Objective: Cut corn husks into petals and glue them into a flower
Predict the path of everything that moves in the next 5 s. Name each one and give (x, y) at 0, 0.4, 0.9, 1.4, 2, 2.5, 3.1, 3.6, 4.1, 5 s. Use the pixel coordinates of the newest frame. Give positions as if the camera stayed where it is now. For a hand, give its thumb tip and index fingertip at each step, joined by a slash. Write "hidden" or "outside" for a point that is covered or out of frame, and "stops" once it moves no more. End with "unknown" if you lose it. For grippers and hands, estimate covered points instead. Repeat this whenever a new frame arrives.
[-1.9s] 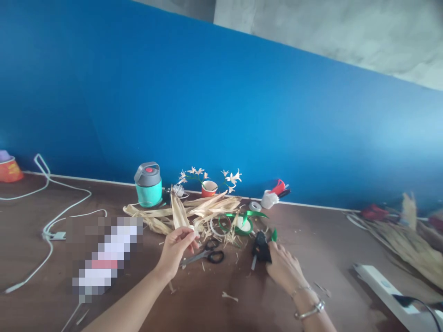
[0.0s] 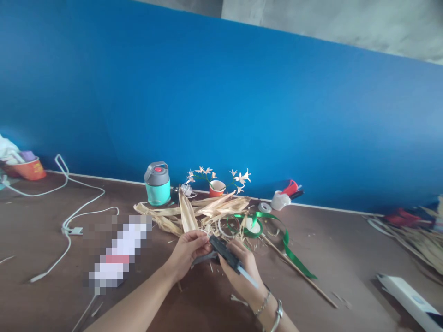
black hot glue gun: (226, 253) (226, 252) (226, 252) (226, 253) (225, 253) (230, 254) (273, 250) (276, 253) stops
small corn husk flower: (207, 234) (207, 235) (207, 235) (208, 235) (208, 236) (209, 234) (206, 229) (199, 225) (198, 225) (202, 227)
left hand: (209, 238)/(207, 241) (209, 237)/(208, 241) (209, 237)/(209, 242) (210, 237)/(209, 242) (209, 237)/(209, 243) (208, 238)/(207, 240) (206, 234)/(205, 235) (200, 228)/(199, 231) stops
right hand: (224, 257)/(223, 259) (225, 257)/(224, 261) (226, 258)/(224, 261) (226, 258)/(225, 262) (226, 259)/(225, 260) (231, 260)/(232, 250) (279, 262)/(281, 256) (210, 246)/(202, 246) (207, 241)/(203, 242) (209, 231)/(207, 230)

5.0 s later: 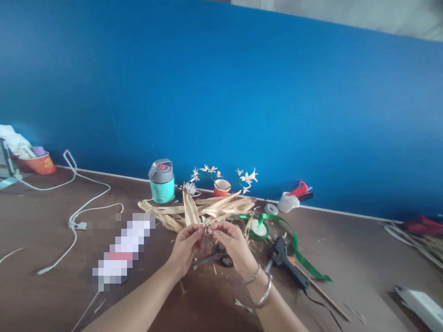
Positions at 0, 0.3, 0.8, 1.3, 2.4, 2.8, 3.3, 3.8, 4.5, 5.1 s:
left hand: (205, 229)/(204, 230) (207, 230)/(206, 236) (207, 231)/(208, 237) (210, 234)/(208, 236) (202, 233)/(203, 238) (201, 236)/(204, 237) (201, 236)/(204, 238) (200, 237)/(204, 238) (202, 238)/(206, 241) (201, 237)/(205, 241)
right hand: (213, 232)/(211, 231) (217, 232)/(211, 226) (216, 232)/(212, 227) (216, 231)/(212, 227) (221, 229)/(217, 234) (207, 236)/(208, 247) (205, 237)/(210, 247) (210, 231)/(211, 247) (210, 238)/(213, 244) (210, 238)/(212, 244)

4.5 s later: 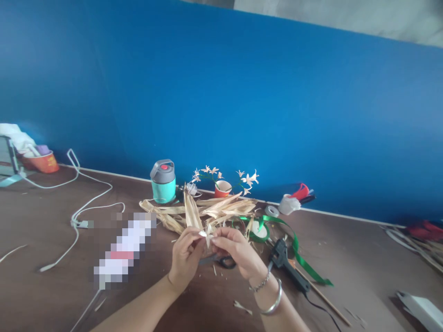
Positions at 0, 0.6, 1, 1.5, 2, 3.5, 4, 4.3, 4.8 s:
black hot glue gun: (285, 261) (285, 261) (285, 261) (285, 261) (285, 261) (284, 254) (247, 244) (219, 251) (218, 251)
small corn husk flower: (208, 235) (207, 235) (207, 235) (207, 235) (210, 228) (207, 225) (207, 227) stops
left hand: (202, 238)/(206, 242) (202, 238)/(205, 242) (202, 239)/(205, 242) (202, 238)/(205, 241) (204, 236)/(203, 229) (202, 230)/(202, 233) stops
right hand: (211, 239)/(213, 245) (211, 239)/(213, 245) (211, 239)/(213, 245) (210, 239)/(213, 246) (217, 233)/(216, 236) (291, 266)/(291, 255) (246, 252)/(248, 252) (222, 258)/(220, 257) (222, 260)/(220, 255)

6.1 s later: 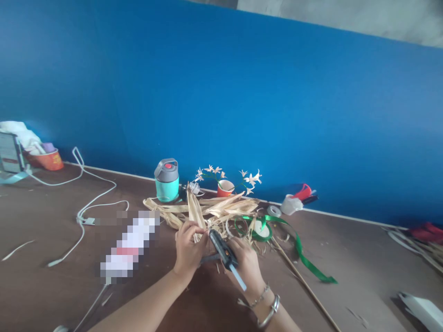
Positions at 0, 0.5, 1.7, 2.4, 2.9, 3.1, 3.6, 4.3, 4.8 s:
black hot glue gun: (223, 250) (222, 250) (223, 250) (223, 249) (237, 238) (264, 238) (286, 262) (291, 268) (291, 268)
right hand: (226, 256)/(224, 254) (225, 256)/(223, 253) (227, 257)/(224, 256) (227, 257)/(224, 255) (244, 250)/(243, 237) (271, 252)/(272, 241) (289, 269)/(286, 263) (209, 248)/(210, 251) (219, 237)/(226, 242)

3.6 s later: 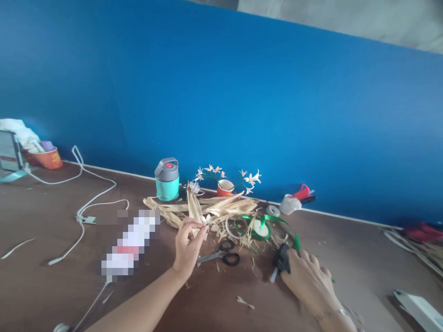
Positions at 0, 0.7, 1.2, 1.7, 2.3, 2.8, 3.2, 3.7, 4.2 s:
small corn husk flower: (207, 220) (205, 220) (210, 223) (213, 227) stops
left hand: (205, 227)/(204, 229) (204, 226)/(203, 230) (207, 229)/(206, 234) (208, 232)/(209, 235) (209, 233)/(210, 235) (209, 233)/(210, 235) (208, 230)/(207, 235) (209, 232)/(209, 236) (210, 234)/(210, 238)
right hand: (287, 266)/(284, 261) (209, 246)/(210, 249) (219, 235)/(226, 240) (219, 238)/(223, 232) (218, 238)/(222, 233) (218, 235)/(219, 231) (221, 229)/(221, 232) (221, 236)/(213, 234) (221, 236)/(213, 235)

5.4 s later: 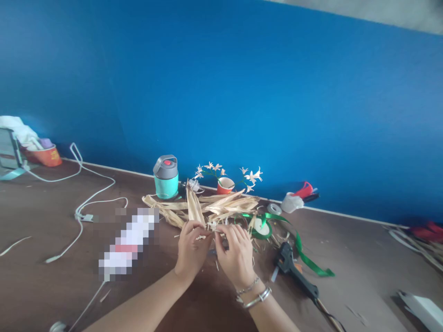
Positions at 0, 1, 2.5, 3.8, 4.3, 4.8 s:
right hand: (220, 234)/(215, 231) (223, 231)/(224, 237) (225, 229)/(224, 237) (221, 233)/(221, 238) stops

